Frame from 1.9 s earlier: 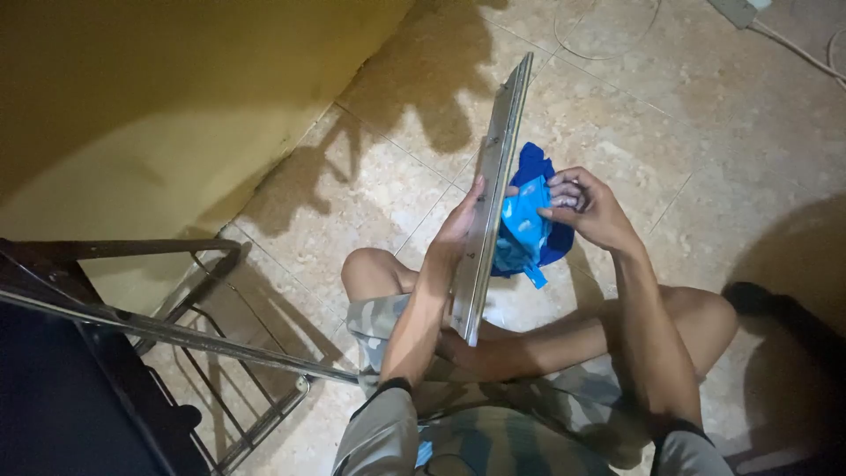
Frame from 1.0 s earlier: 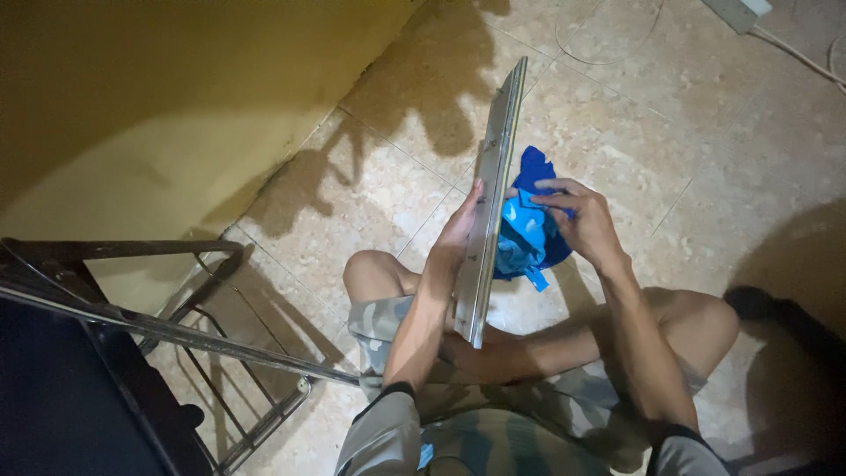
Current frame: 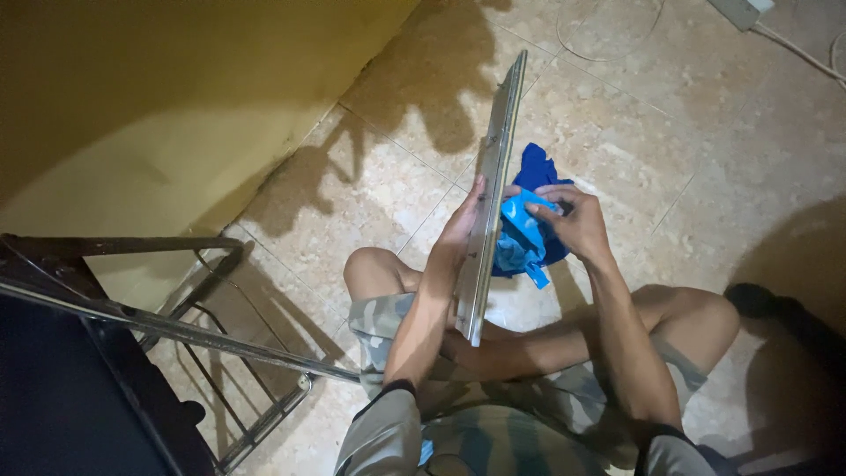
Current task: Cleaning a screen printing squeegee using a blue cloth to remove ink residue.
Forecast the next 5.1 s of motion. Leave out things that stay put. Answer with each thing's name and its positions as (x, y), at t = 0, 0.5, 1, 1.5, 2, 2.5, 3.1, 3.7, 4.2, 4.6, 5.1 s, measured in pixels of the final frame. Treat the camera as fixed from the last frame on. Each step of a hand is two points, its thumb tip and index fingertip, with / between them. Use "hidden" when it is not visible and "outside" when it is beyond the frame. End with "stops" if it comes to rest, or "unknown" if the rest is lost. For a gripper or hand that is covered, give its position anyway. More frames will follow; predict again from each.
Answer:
light blue cloth: (524, 229) (533, 232) (532, 240) (538, 243) (539, 243) (538, 243) (544, 247) (543, 249) (534, 255) (524, 251) (526, 248)
left hand: (483, 178)/(511, 192) (500, 180)/(505, 175) (468, 179)/(506, 193) (468, 179)/(505, 195) (463, 180)/(499, 197) (464, 184)/(496, 195) (475, 177)/(509, 192) (481, 172)/(510, 182) (478, 174)/(487, 180) (474, 168)/(480, 176) (473, 168)/(474, 175)
right hand: (529, 208)/(538, 201) (541, 210)/(551, 206) (548, 226)/(557, 228) (568, 229)/(580, 226) (550, 244)/(565, 209) (554, 221)/(567, 214) (570, 218)/(559, 219) (561, 236)/(570, 223) (539, 266)/(540, 257) (534, 267)/(518, 268) (529, 273)/(510, 276)

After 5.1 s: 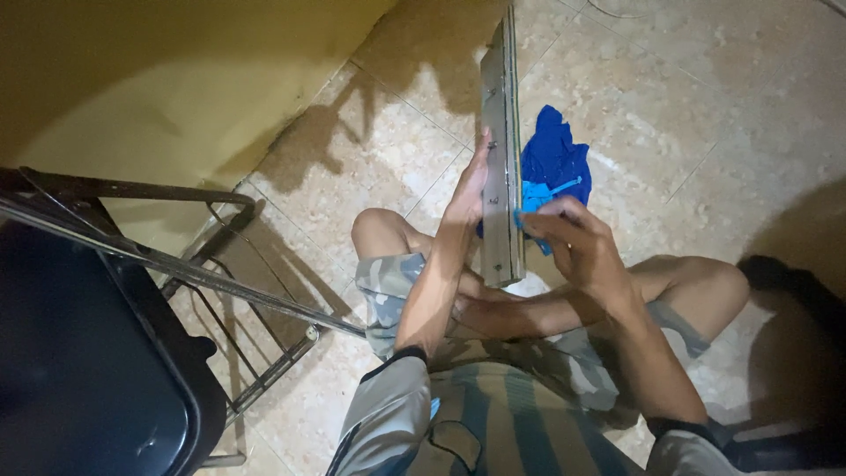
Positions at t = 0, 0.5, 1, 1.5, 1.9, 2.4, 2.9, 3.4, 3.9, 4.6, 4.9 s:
aluminum screen printing squeegee: (502, 156) (500, 151) (503, 156) (507, 153) (506, 156) (511, 156) (512, 156) (517, 156) (517, 155) (522, 155) (522, 162)
light blue cloth: (535, 200) (534, 198) (537, 201) (540, 198) (540, 205) (543, 206) (544, 205) (548, 199) (550, 197) (553, 200) (554, 205)
left hand: (485, 119)/(486, 131) (482, 120)/(482, 132) (478, 129)/(483, 139) (488, 125)/(494, 129) (490, 126)/(507, 144) (489, 133)/(504, 147) (491, 129)/(498, 138) (504, 123)/(508, 130) (509, 124)/(523, 147) (517, 124)/(525, 140) (509, 133)/(513, 147)
right hand: (537, 225)/(517, 227) (541, 242)/(513, 241) (548, 243)/(519, 238) (541, 236)/(522, 235) (544, 250)/(523, 256) (551, 244)/(529, 249) (556, 254)/(525, 259) (558, 246)/(534, 248) (556, 253)/(533, 258) (569, 253)/(542, 245) (558, 219)/(536, 228)

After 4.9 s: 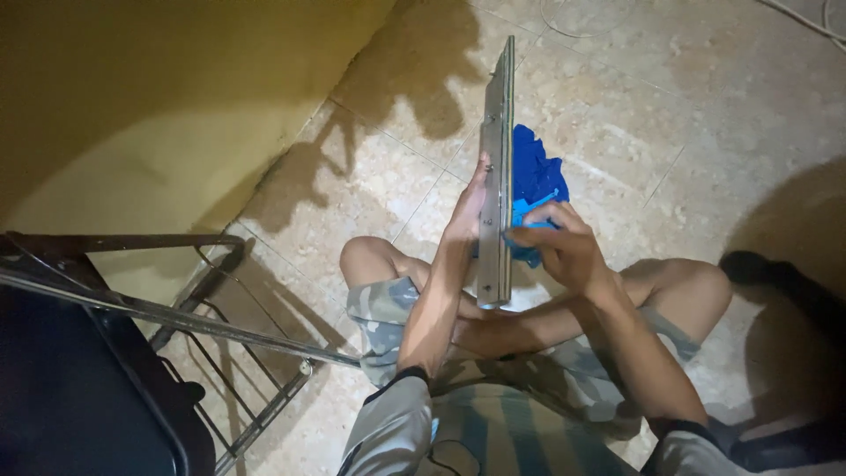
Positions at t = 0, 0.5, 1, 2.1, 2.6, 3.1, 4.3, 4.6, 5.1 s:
aluminum screen printing squeegee: (498, 178) (510, 191) (508, 214) (485, 233) (474, 227) (463, 221) (474, 217) (477, 199) (474, 191)
light blue cloth: (525, 219) (538, 206) (561, 163) (527, 204) (525, 196) (523, 189) (537, 195) (542, 181) (549, 173)
left hand: (482, 152)/(490, 165) (504, 157)/(507, 165) (498, 186)/(508, 188) (463, 223)/(457, 221) (471, 222)/(452, 210) (449, 210)/(453, 205) (468, 207)/(454, 194) (469, 190)/(457, 172) (467, 182)/(451, 154)
right hand: (530, 233)/(510, 242) (547, 162)/(533, 164) (586, 60)/(575, 87) (549, 194)/(552, 175) (552, 168)/(550, 156) (534, 167)/(547, 150) (568, 157)/(561, 158) (559, 144)/(561, 149) (558, 143)/(571, 113)

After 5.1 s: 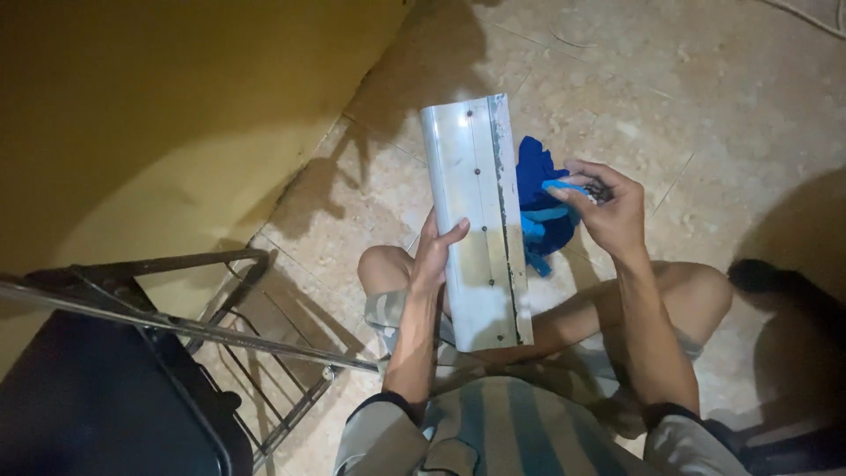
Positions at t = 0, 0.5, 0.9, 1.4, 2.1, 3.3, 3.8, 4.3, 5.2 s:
aluminum screen printing squeegee: (478, 226) (479, 231) (480, 231) (484, 230) (483, 234) (498, 250) (501, 254) (499, 248) (492, 234)
light blue cloth: (545, 216) (543, 220) (543, 216) (536, 233) (535, 241) (547, 257) (550, 258) (548, 256) (538, 268)
left hand: (472, 220)/(458, 192) (478, 229)/(462, 197) (482, 230)/(463, 196) (483, 233)/(472, 207) (484, 240)/(473, 209) (500, 253)/(488, 216) (503, 255)/(493, 218) (499, 254)/(487, 215) (490, 235)/(476, 201)
right hand: (553, 190)/(565, 164) (550, 176)/(544, 172) (553, 157)/(548, 152) (519, 156)/(517, 153) (522, 134)/(520, 135) (531, 186)/(528, 186) (533, 184)/(531, 185) (527, 193)/(527, 192) (510, 225)/(508, 221)

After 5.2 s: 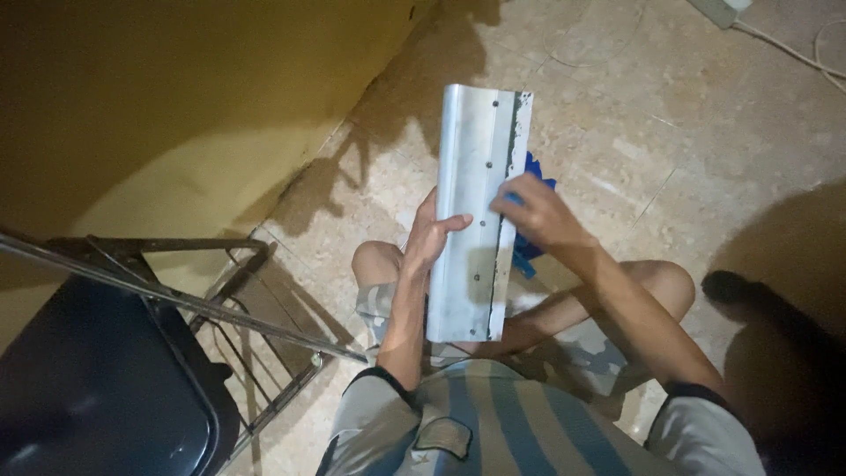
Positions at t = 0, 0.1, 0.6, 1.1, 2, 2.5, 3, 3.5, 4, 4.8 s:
aluminum screen printing squeegee: (476, 218) (476, 213) (475, 203) (464, 216) (433, 216) (419, 209) stops
light blue cloth: (521, 251) (521, 250) (523, 231) (537, 196) (518, 193) (540, 129) (518, 196) (517, 218) (522, 214) (522, 214)
left hand: (472, 218)/(461, 187) (472, 212)/(462, 181) (471, 205)/(464, 171) (460, 216)/(453, 186) (422, 194)/(418, 182) (401, 194)/(399, 175) (404, 197)/(399, 182) (404, 199)/(401, 184) (410, 195)/(408, 183) (410, 194)/(407, 182)
right hand: (493, 210)/(492, 207) (495, 208)/(495, 204) (514, 185)/(505, 187) (555, 128)/(554, 125) (561, 138)/(554, 128) (572, 106)/(583, 58) (518, 169)/(532, 131) (524, 185)/(523, 170) (530, 193)/(539, 190) (519, 223)/(516, 189)

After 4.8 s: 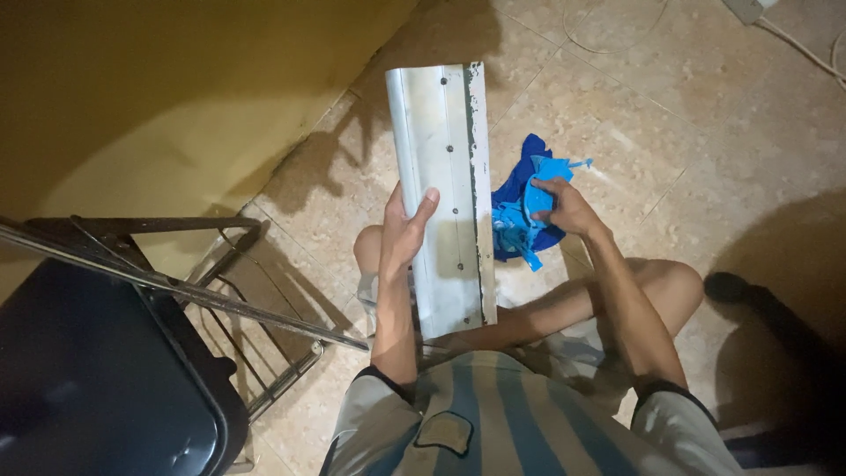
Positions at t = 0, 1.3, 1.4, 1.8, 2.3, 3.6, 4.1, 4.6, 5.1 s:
aluminum screen printing squeegee: (447, 205) (457, 202) (457, 202) (463, 198) (462, 199) (456, 197) (473, 206) (477, 218) (475, 222)
light blue cloth: (535, 205) (537, 200) (538, 200) (540, 202) (537, 204) (549, 212) (559, 185) (552, 168) (550, 174)
left hand: (437, 185)/(430, 170) (447, 183)/(438, 163) (448, 182)/(439, 164) (451, 181)/(444, 164) (451, 180)/(445, 165) (443, 184)/(434, 164) (468, 199)/(447, 171) (480, 202)/(464, 191) (476, 201)/(464, 197)
right hand: (532, 215)/(531, 179) (529, 218)/(535, 185) (530, 218)/(537, 183) (530, 212)/(534, 192) (531, 215)/(536, 193) (579, 198)/(580, 193) (570, 158)/(572, 147) (546, 124)/(551, 109) (565, 127)/(560, 121)

